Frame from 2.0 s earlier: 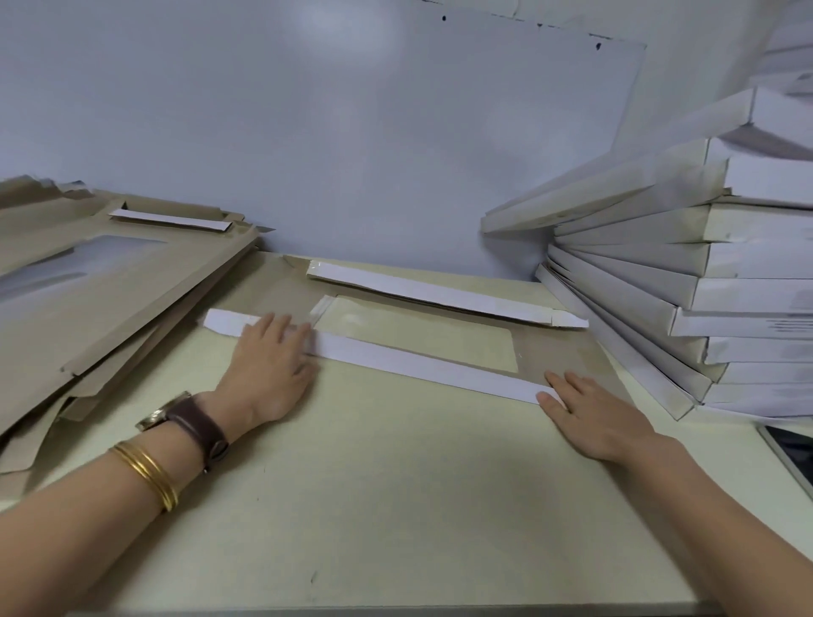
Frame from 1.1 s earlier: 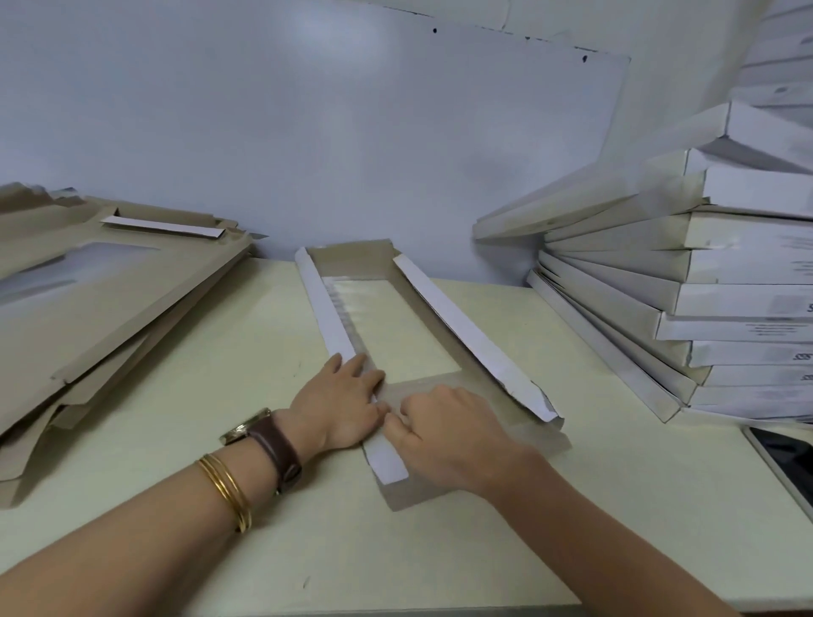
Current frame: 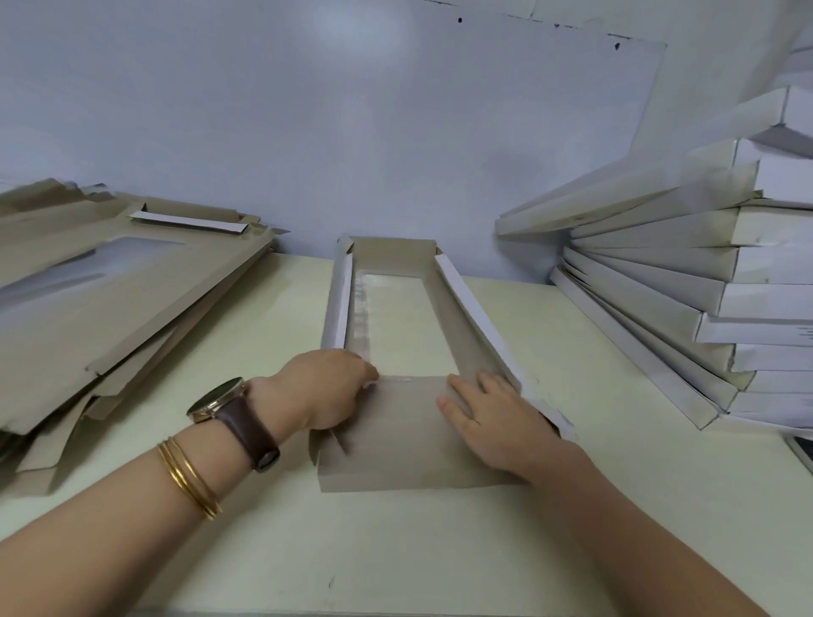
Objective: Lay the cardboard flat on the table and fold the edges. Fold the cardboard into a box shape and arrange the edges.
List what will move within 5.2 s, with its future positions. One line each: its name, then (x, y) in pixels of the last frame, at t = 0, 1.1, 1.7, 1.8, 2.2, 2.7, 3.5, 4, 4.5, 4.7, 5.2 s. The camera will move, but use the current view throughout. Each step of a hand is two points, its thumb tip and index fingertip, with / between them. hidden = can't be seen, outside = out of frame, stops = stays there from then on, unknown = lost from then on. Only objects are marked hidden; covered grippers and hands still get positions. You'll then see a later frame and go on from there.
brown and white cardboard box blank with window: (409, 343) (410, 344) (420, 335) (421, 333) (422, 327) (423, 322) (425, 324) stops
left hand: (350, 379)/(375, 378) (324, 409)/(357, 386) (375, 399)/(381, 369) (376, 396)/(382, 368) (363, 433)/(378, 396) (366, 372)/(358, 324) (412, 389)/(399, 353) (378, 378)/(352, 345) (384, 369)/(357, 323) (370, 346)/(352, 325) (365, 384)/(367, 344)
right hand: (444, 398)/(447, 376) (488, 484)/(475, 397) (487, 453)/(478, 402) (498, 445)/(483, 400) (496, 409)/(496, 411) (490, 373)/(521, 324) (418, 395)/(435, 364) (483, 393)/(506, 366) (504, 366)/(524, 341) (523, 358)/(535, 342) (514, 404)/(508, 376)

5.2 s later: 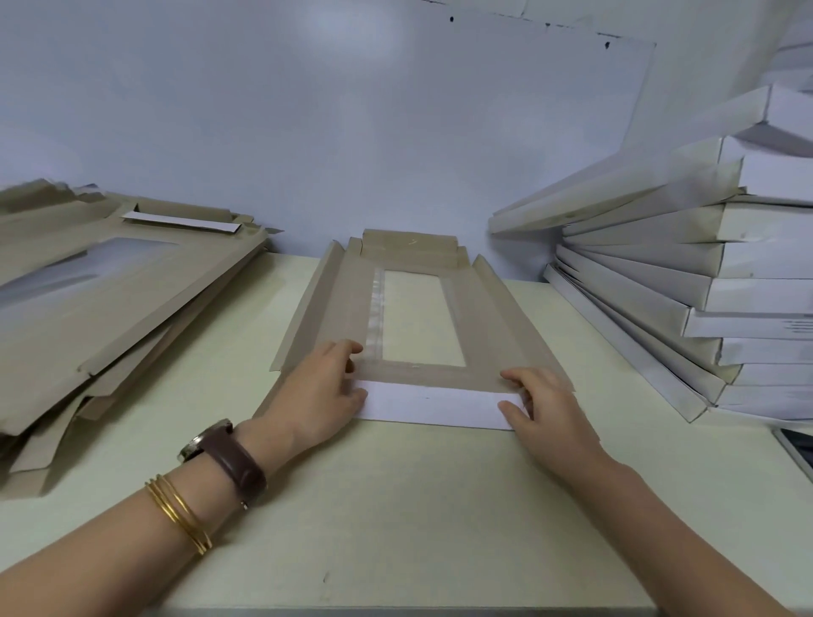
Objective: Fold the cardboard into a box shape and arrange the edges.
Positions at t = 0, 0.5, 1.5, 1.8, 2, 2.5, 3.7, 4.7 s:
left hand: (359, 382)/(360, 342) (422, 400)/(426, 359) (379, 392)/(378, 358) (370, 387)/(366, 354) (366, 387)/(364, 354) (365, 383)/(368, 347) (398, 382)/(410, 378) (395, 382)/(378, 349)
right hand: (507, 400)/(501, 372) (400, 399)/(413, 360) (471, 415)/(484, 379) (485, 414)/(498, 378) (485, 417)/(497, 378) (494, 407)/(503, 369) (459, 382)/(457, 369) (471, 390)/(487, 364)

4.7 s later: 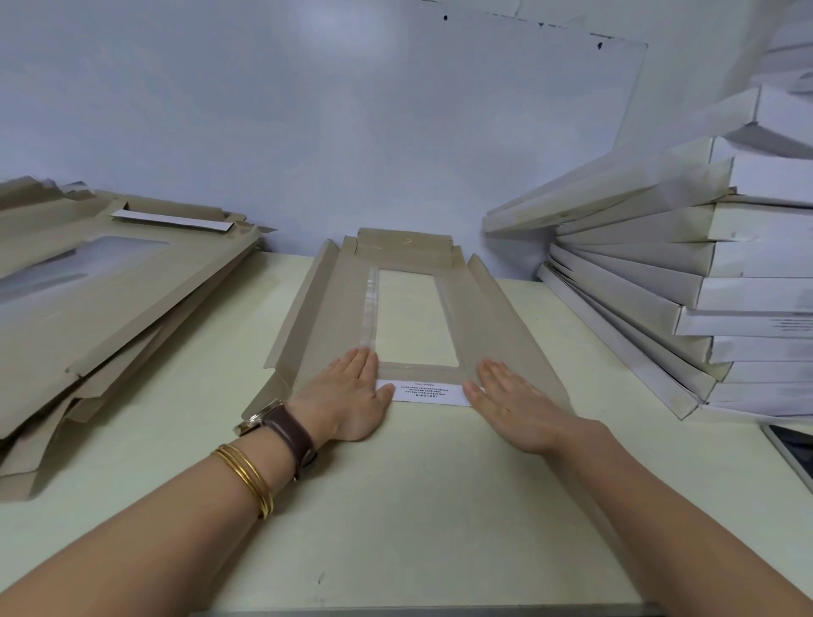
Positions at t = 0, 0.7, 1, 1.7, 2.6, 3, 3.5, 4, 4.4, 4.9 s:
brown and white cardboard box blank with window: (413, 321) (412, 324) (404, 324) (402, 348) (438, 385) (439, 384) (424, 341) (420, 335) (420, 333) (422, 328)
left hand: (390, 381)/(373, 348) (371, 379)/(358, 346) (349, 380)/(346, 350) (407, 386)/(385, 396) (316, 423)/(365, 372) (323, 370)/(362, 338) (408, 402)/(387, 386) (383, 388)/(379, 358) (340, 459)/(374, 404) (360, 380)/(356, 361)
right hand: (466, 389)/(481, 363) (496, 376)/(493, 356) (503, 361)/(484, 357) (423, 416)/(429, 435) (518, 413)/(498, 347) (499, 440)/(493, 369) (417, 369)/(460, 364) (460, 388)/(454, 377) (502, 447)/(484, 411) (502, 394)/(504, 380)

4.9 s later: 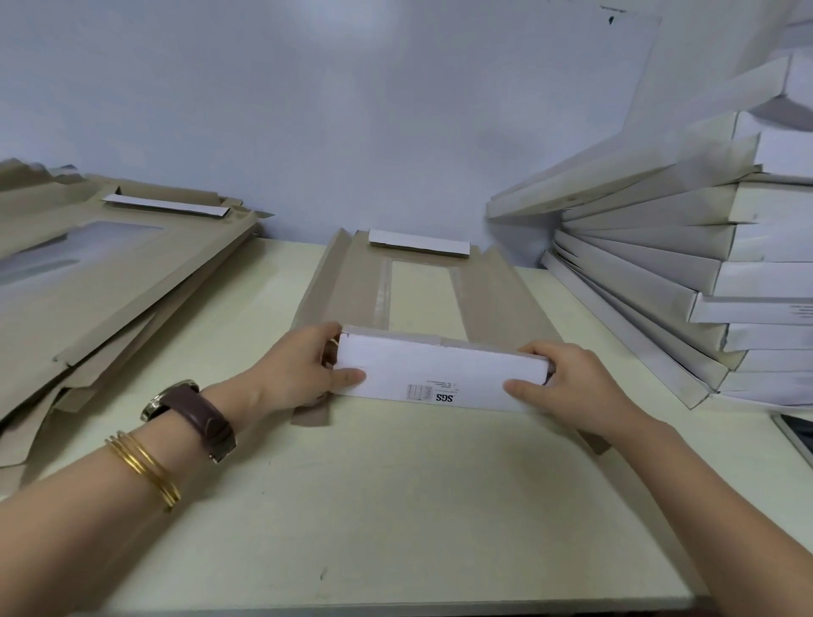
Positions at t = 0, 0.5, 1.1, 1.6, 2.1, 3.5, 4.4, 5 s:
brown and white cardboard box blank with window: (426, 315) (425, 314) (426, 313) (426, 313) (427, 313) (432, 318) (434, 325) (436, 334)
left hand: (361, 370)/(357, 350) (381, 374)/(401, 347) (418, 373)/(417, 341) (398, 372)/(380, 336) (381, 368)/(350, 333) (412, 408)/(406, 371) (442, 447)/(448, 382) (415, 465)/(423, 395)
right hand: (508, 383)/(510, 369) (493, 374)/(518, 378) (417, 376)/(426, 344) (463, 377)/(476, 347) (487, 375)/(522, 352) (523, 398)/(525, 353) (433, 456)/(433, 383) (474, 476)/(468, 393)

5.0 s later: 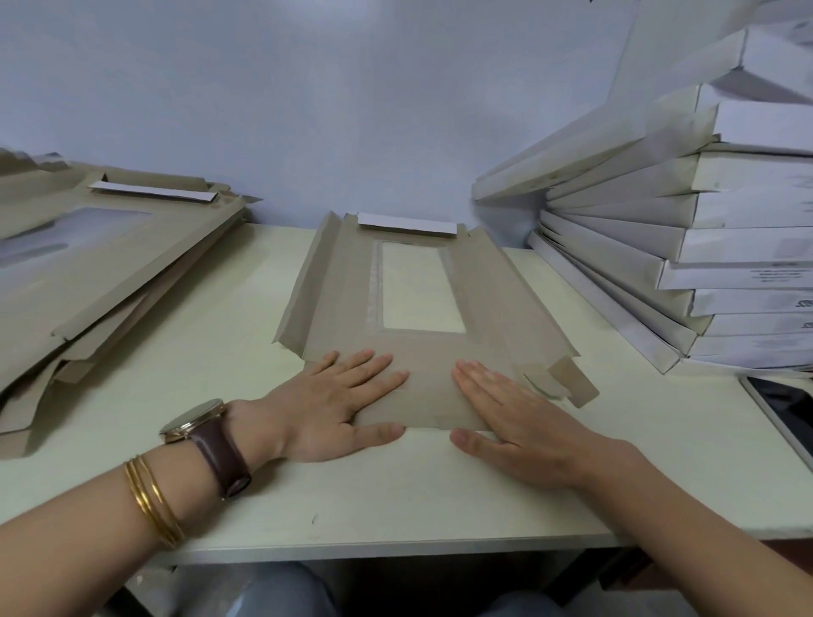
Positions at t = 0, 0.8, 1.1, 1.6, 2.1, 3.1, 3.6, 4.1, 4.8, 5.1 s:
left hand: (399, 425)/(409, 364) (383, 419)/(386, 377) (378, 408)/(375, 389) (357, 368)/(380, 343) (427, 401)/(430, 346) (382, 384)/(368, 342) (384, 361)/(378, 366) (371, 333)/(382, 341) (426, 347)/(429, 325) (424, 347)/(429, 314)
right hand: (455, 434)/(451, 362) (499, 425)/(485, 373) (501, 412)/(481, 371) (491, 367)/(479, 333) (403, 391)/(416, 346) (471, 397)/(466, 371) (497, 371)/(482, 377) (500, 356)/(495, 364) (449, 349)/(449, 328) (414, 340)/(429, 324)

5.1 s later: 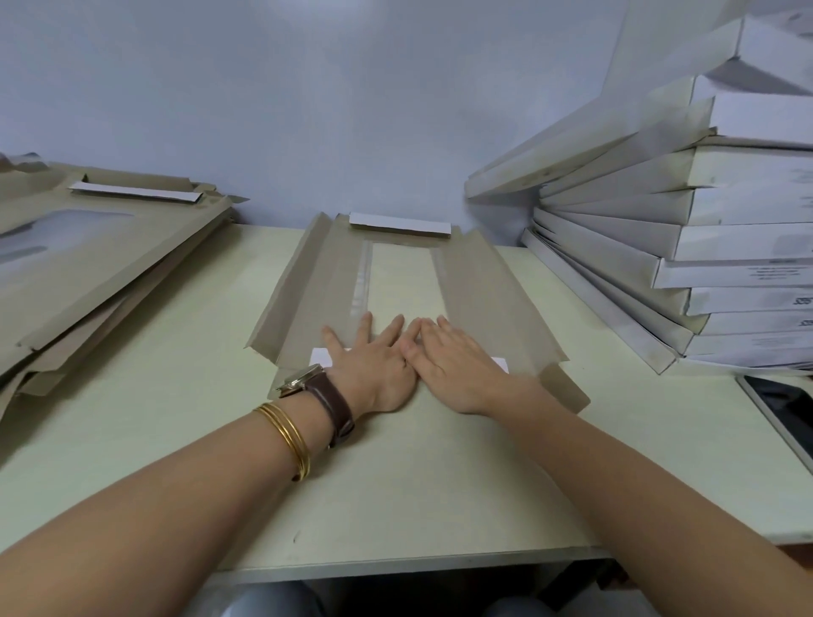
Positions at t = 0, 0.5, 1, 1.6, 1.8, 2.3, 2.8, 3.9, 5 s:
left hand: (415, 351)/(420, 316) (412, 350)/(412, 320) (373, 344)/(382, 321) (333, 342)/(357, 326) (337, 341)/(355, 336) (352, 347)/(338, 370) (350, 389)/(351, 367) (319, 390)/(253, 343) (322, 389)/(317, 352)
right hand: (403, 343)/(420, 326) (419, 351)/(421, 325) (455, 352)/(451, 325) (484, 353)/(483, 332) (490, 349)/(500, 365) (496, 353)/(508, 372) (495, 386)/(491, 375) (520, 381)/(579, 334) (535, 359)/(506, 367)

